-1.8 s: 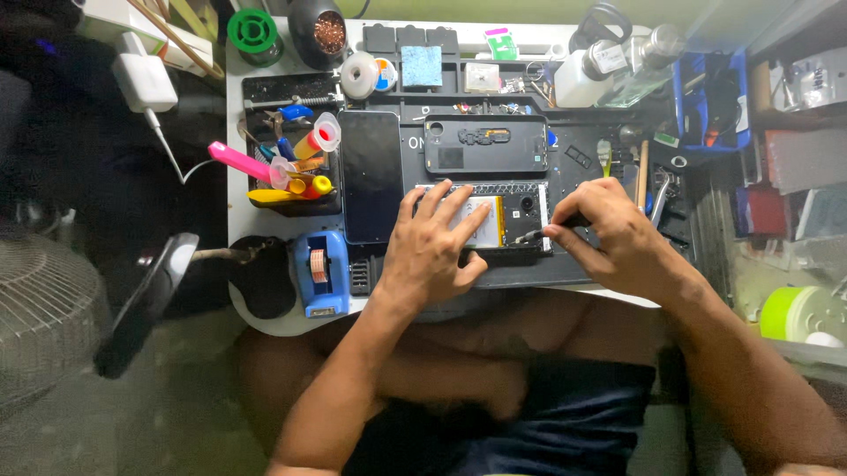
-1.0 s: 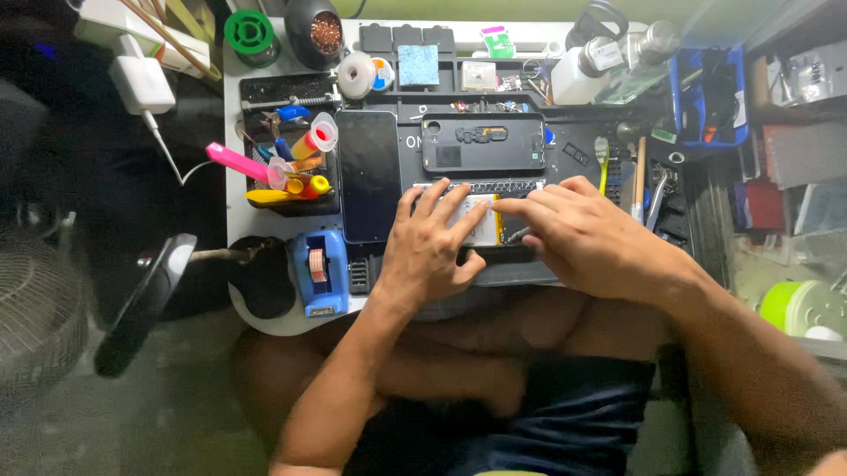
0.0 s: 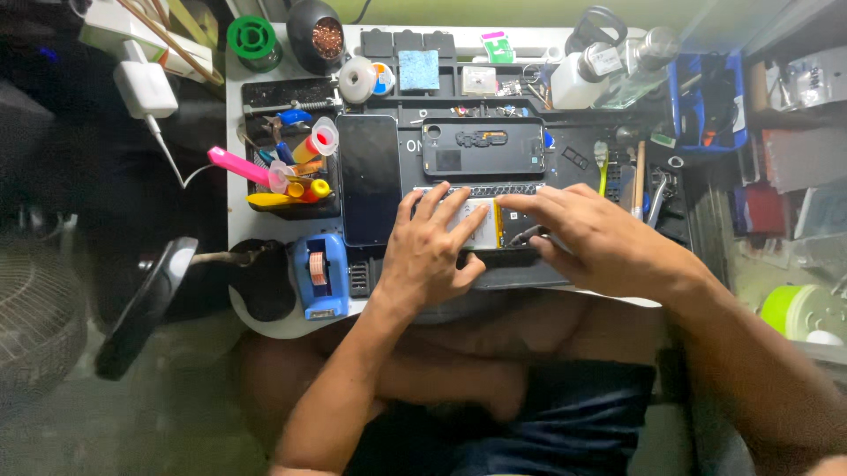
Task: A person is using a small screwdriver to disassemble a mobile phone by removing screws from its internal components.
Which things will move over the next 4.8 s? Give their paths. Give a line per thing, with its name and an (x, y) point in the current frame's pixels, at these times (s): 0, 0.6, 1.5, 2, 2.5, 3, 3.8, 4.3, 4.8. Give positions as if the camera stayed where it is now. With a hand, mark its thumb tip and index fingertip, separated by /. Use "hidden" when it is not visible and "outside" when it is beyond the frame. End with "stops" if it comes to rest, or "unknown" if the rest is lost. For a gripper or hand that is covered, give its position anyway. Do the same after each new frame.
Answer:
small black precision screwdriver: (529, 234) (530, 233) (547, 223) (632, 226) (623, 251) (607, 263) (608, 234) (616, 247) (630, 223)
right hand: (529, 240)/(493, 198) (528, 242)/(498, 200) (549, 227)/(530, 209) (636, 232)/(635, 225) (634, 266)/(630, 256) (624, 280)/(577, 237) (615, 252)/(592, 219) (620, 257)/(583, 222) (641, 238)/(628, 218)

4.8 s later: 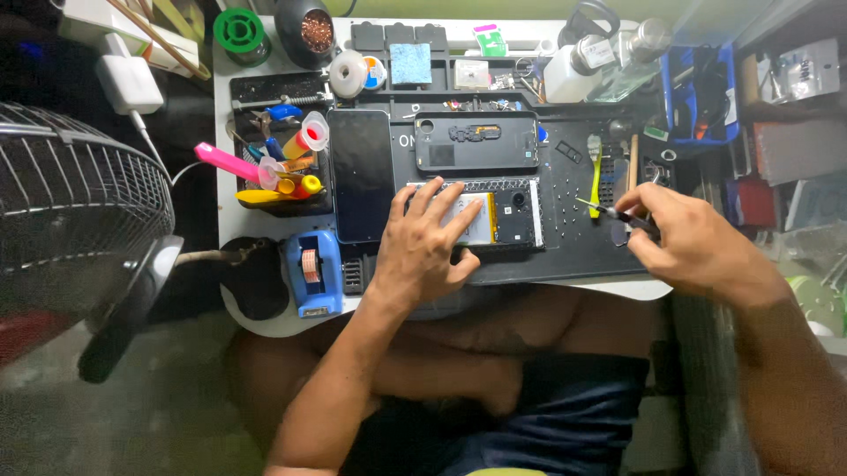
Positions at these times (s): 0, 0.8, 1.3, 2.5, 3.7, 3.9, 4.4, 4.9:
small black precision screwdriver: (625, 218) (555, 188) (531, 194) (530, 192) (529, 193) (529, 191) (533, 193) (512, 196)
right hand: (636, 233)/(623, 213) (575, 173)/(572, 170) (542, 184)/(530, 168) (545, 180)/(529, 163) (542, 180)/(526, 165) (543, 178)/(529, 163) (525, 182)/(528, 177) (513, 180)/(494, 156)

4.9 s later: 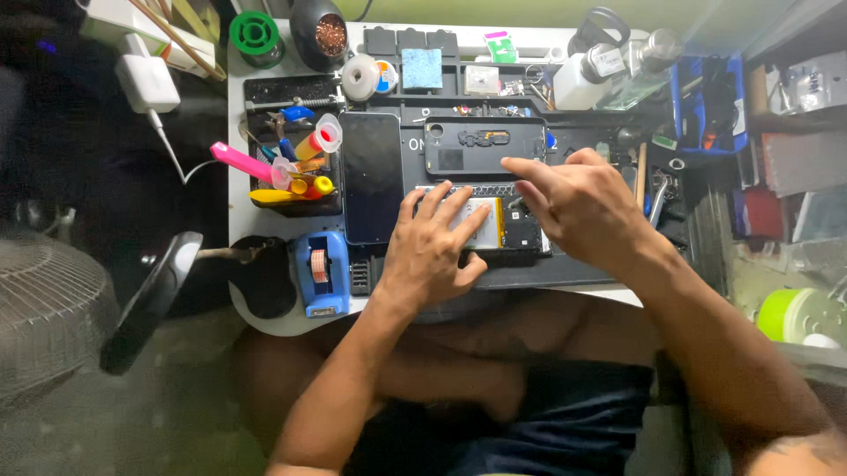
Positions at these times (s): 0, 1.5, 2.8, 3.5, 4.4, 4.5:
small black precision screwdriver: (524, 201) (531, 189) (535, 186) (525, 191) (537, 189) (538, 187)

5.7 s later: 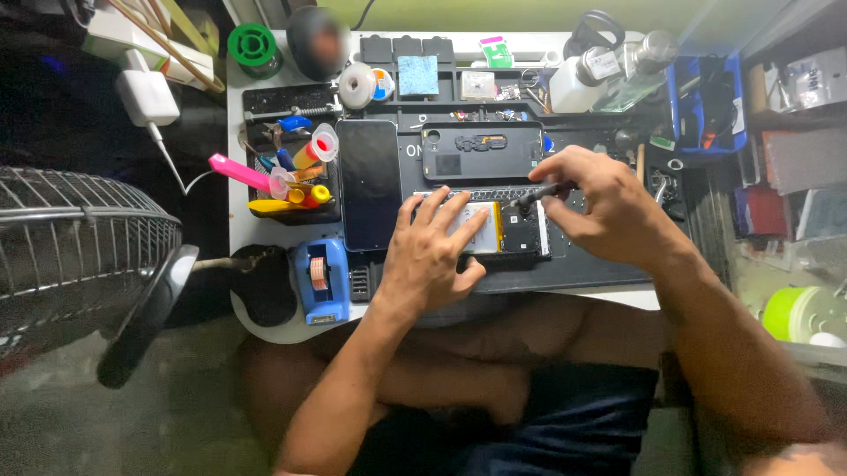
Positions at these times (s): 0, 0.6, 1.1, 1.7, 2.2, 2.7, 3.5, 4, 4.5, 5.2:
small black precision screwdriver: (543, 193) (620, 214) (595, 221) (597, 215) (598, 209) (568, 210) (551, 218) (548, 234) stops
right hand: (548, 201)/(531, 174) (619, 222)/(620, 217) (610, 238)/(582, 210) (607, 235)/(554, 204) (615, 230)/(609, 207) (563, 226)/(563, 210) (548, 223)/(545, 217) (547, 243)/(539, 237) (553, 243)/(541, 235) (556, 244)/(544, 236)

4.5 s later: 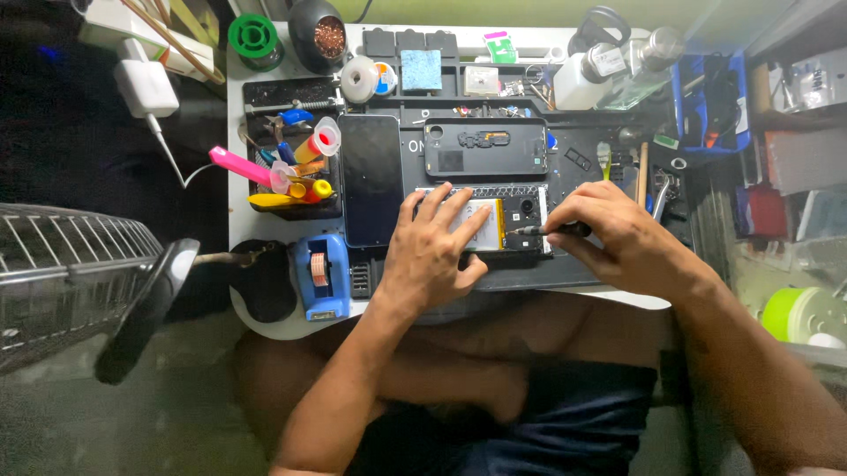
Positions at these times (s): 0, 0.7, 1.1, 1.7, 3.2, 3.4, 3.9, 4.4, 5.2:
small black precision screwdriver: (551, 230) (551, 231) (548, 229) (516, 225) (521, 222) (529, 222) (526, 220) (529, 218) (535, 218)
right hand: (554, 240)/(542, 232) (557, 240)/(545, 232) (552, 237)/(545, 229) (521, 225)/(506, 206) (523, 215)/(522, 199) (534, 236)/(525, 204) (523, 213)/(517, 194) (523, 227)/(501, 195) (536, 224)/(508, 191)

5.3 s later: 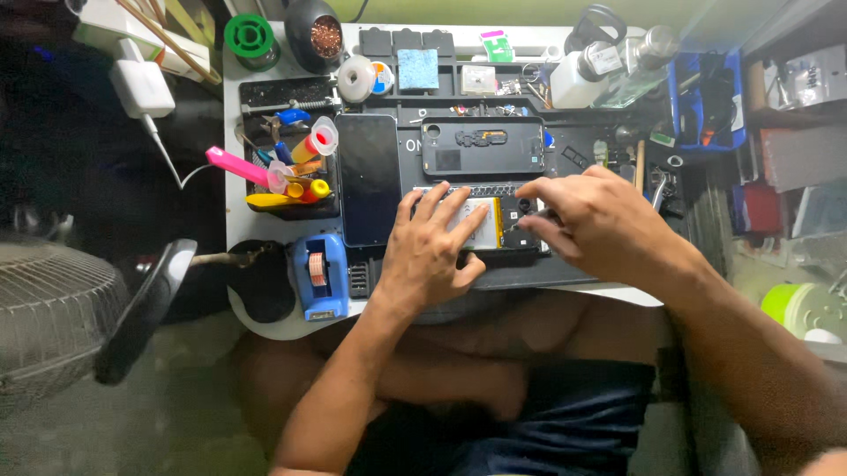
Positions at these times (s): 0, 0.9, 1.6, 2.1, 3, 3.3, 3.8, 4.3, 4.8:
small black precision screwdriver: (540, 217) (619, 185) (595, 189) (597, 186) (649, 212) (623, 212) (614, 208) stops
right hand: (536, 222)/(514, 196) (621, 185)/(622, 184) (607, 202)/(569, 180) (616, 191)/(573, 175) (636, 227)/(644, 188) (611, 227)/(620, 200) stops

